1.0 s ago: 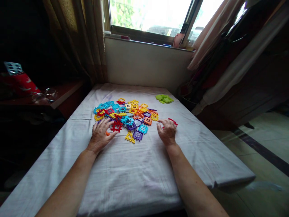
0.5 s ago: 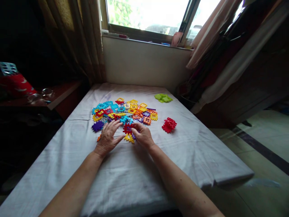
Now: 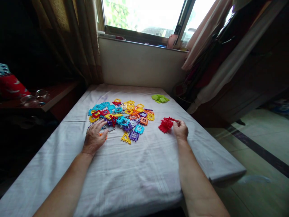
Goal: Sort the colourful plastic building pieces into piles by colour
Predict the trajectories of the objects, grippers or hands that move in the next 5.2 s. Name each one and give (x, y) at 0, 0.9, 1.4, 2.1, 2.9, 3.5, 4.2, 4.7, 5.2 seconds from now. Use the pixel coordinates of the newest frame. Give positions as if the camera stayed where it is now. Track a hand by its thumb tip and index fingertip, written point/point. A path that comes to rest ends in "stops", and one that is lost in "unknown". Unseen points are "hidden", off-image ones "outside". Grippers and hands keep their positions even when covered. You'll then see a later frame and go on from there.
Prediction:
red plastic piece: (112, 122) (111, 121) (118, 123) (168, 121) hidden hidden hidden hidden hidden
red plastic piece: (96, 115) (96, 115) (96, 115) (96, 115) (96, 111) (156, 119) (158, 127) (158, 127) hidden
red plastic piece: (104, 112) (104, 112) (104, 112) (104, 112) (104, 112) (104, 112) (104, 112) (105, 111) (158, 122)
left hand: (107, 129)/(107, 122) (100, 127)/(101, 123) (98, 127)/(99, 123) (94, 121)/(93, 117) (100, 112)/(99, 111) (160, 121)/(158, 116) (107, 112)/(105, 108) (105, 110)/(103, 109) (157, 123)/(157, 122)
right hand: (174, 121)/(174, 121) (111, 124)/(115, 118) (119, 119)/(117, 120) (172, 118)/(170, 118) (175, 118)/(172, 118) (174, 117)/(171, 118) (172, 118)/(170, 119) (173, 118)/(170, 119) (173, 116)/(170, 118)

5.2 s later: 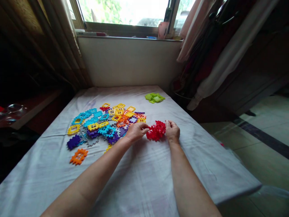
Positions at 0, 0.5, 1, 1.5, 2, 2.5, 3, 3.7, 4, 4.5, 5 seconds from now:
pile of red pieces: (156, 131) (153, 130) (159, 113) (161, 105) (164, 108) stops
purple window piece: (119, 149) (119, 149) (119, 149) (119, 149) (119, 149) (119, 149) (119, 149) (126, 143) (128, 140) (132, 137) (144, 131)
orange frame piece: (79, 157) (79, 157) (79, 157) (79, 157) (79, 157) (79, 157) (79, 157) (74, 159) (72, 160) (64, 176) (64, 176)
left hand: (148, 130)/(149, 129) (134, 132)/(135, 126) (85, 122)/(86, 118) (75, 124)/(75, 124) (81, 125)/(80, 124) (83, 125)/(82, 121) (89, 124)/(88, 120) (100, 153)/(97, 140) (86, 148)/(91, 143) (68, 146)/(72, 142) (76, 149)/(80, 144)
right hand: (167, 120)/(165, 122) (144, 136)/(149, 123) (154, 115)/(157, 110) (156, 106)/(161, 102) (126, 113)/(127, 112) (113, 106)/(115, 104) (113, 128)/(116, 117) (118, 131)/(118, 126) (122, 135)/(120, 133) (135, 140)/(130, 132) (143, 133)/(145, 128)

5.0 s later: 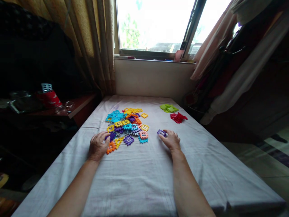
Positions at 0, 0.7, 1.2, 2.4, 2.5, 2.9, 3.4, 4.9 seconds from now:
purple window piece: (129, 140) (133, 141) (144, 134) (160, 139) (160, 138) (160, 140) (160, 140) hidden
solid purple square piece: (112, 136) (112, 136) (112, 136) (112, 137) (112, 136) (115, 133) (137, 138) hidden
left hand: (109, 137)/(111, 135) (132, 146)/(133, 145) (125, 137)/(124, 133) (114, 140)/(108, 135) (113, 140)/(108, 135) (115, 138)/(111, 131) (133, 145)/(132, 134) (133, 139)/(131, 131)
right hand: (160, 135)/(161, 131) (155, 136)/(153, 134) (150, 135)/(148, 135) (158, 141)/(159, 138) (158, 142)/(159, 138) (157, 133)/(156, 134) unknown

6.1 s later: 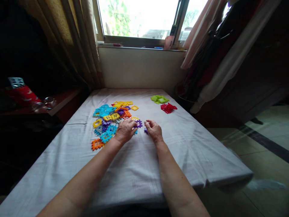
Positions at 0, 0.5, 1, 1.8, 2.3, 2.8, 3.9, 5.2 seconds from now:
purple lattice piece: (138, 124) (152, 124) (154, 125) hidden hidden hidden hidden hidden
solid purple square piece: hidden hidden (126, 127) (146, 121) (155, 124) (153, 125) hidden hidden
solid purple square piece: hidden hidden hidden hidden (107, 123) (106, 123) (150, 122) (156, 125)
left hand: (136, 128)/(136, 127) (135, 136)/(136, 130) (123, 137)/(122, 136) (120, 137)/(119, 135) (101, 125)/(104, 124) (104, 125)/(104, 126) (117, 128)/(115, 123) (128, 133)/(128, 125)
right hand: (145, 122)/(145, 122) (158, 122)/(157, 121) (136, 128)/(133, 125) (146, 124)/(148, 120) (158, 124)/(159, 124) (158, 123)/(157, 122) (153, 121)/(152, 120) (138, 126)/(138, 123)

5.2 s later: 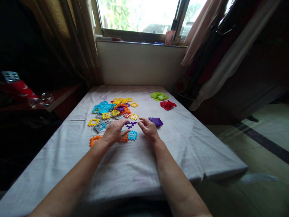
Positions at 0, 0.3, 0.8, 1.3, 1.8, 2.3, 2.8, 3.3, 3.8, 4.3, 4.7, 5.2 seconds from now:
purple triangle piece: (131, 125) (144, 120) hidden hidden hidden hidden hidden hidden hidden hidden hidden hidden
solid purple square piece: (121, 109) (121, 109) (121, 109) (121, 109) (120, 107) (150, 108) (150, 111) (150, 114) (150, 114) (150, 114) (150, 114) hidden
purple frame piece: hidden hidden hidden hidden hidden hidden hidden (119, 106) (119, 108) (148, 108) (156, 113) hidden
pile of purple pieces: (156, 122) (156, 122) (150, 122) (155, 117) (150, 113) stops
left hand: (128, 129)/(128, 122) (135, 136)/(135, 124) (126, 135)/(127, 131) (119, 129)/(121, 125) (101, 117)/(103, 115) (81, 117)/(80, 116) (82, 117)/(80, 116) stops
right hand: (138, 122)/(138, 119) (149, 119)/(147, 119) (146, 123)/(150, 117) (143, 117)/(146, 113) (120, 111)/(119, 110) (149, 105)/(149, 105) (142, 105)/(143, 105) (112, 116)/(113, 115) (120, 108)/(121, 107) (151, 108)/(150, 109) (157, 113)/(154, 113) (129, 107)/(127, 105)

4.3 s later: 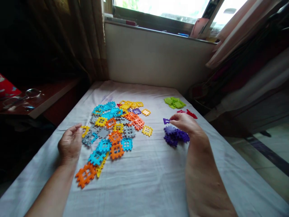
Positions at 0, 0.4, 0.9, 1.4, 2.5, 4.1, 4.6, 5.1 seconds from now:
purple frame piece: (167, 121) (178, 130) hidden hidden hidden hidden hidden hidden
purple lattice piece: (136, 112) (136, 112) (136, 112) (140, 114) (134, 111) (172, 122) hidden hidden
pile of purple pieces: (176, 135) (176, 135) (176, 135) (176, 135) (176, 135) (176, 135) (167, 126) (157, 105)
right hand: (171, 123)/(168, 122) (178, 129)/(174, 128) (140, 114)/(137, 112) (142, 113)/(142, 113) (139, 113)/(134, 110) (171, 126)/(171, 127) (160, 130)/(166, 120) (152, 105)/(154, 102)

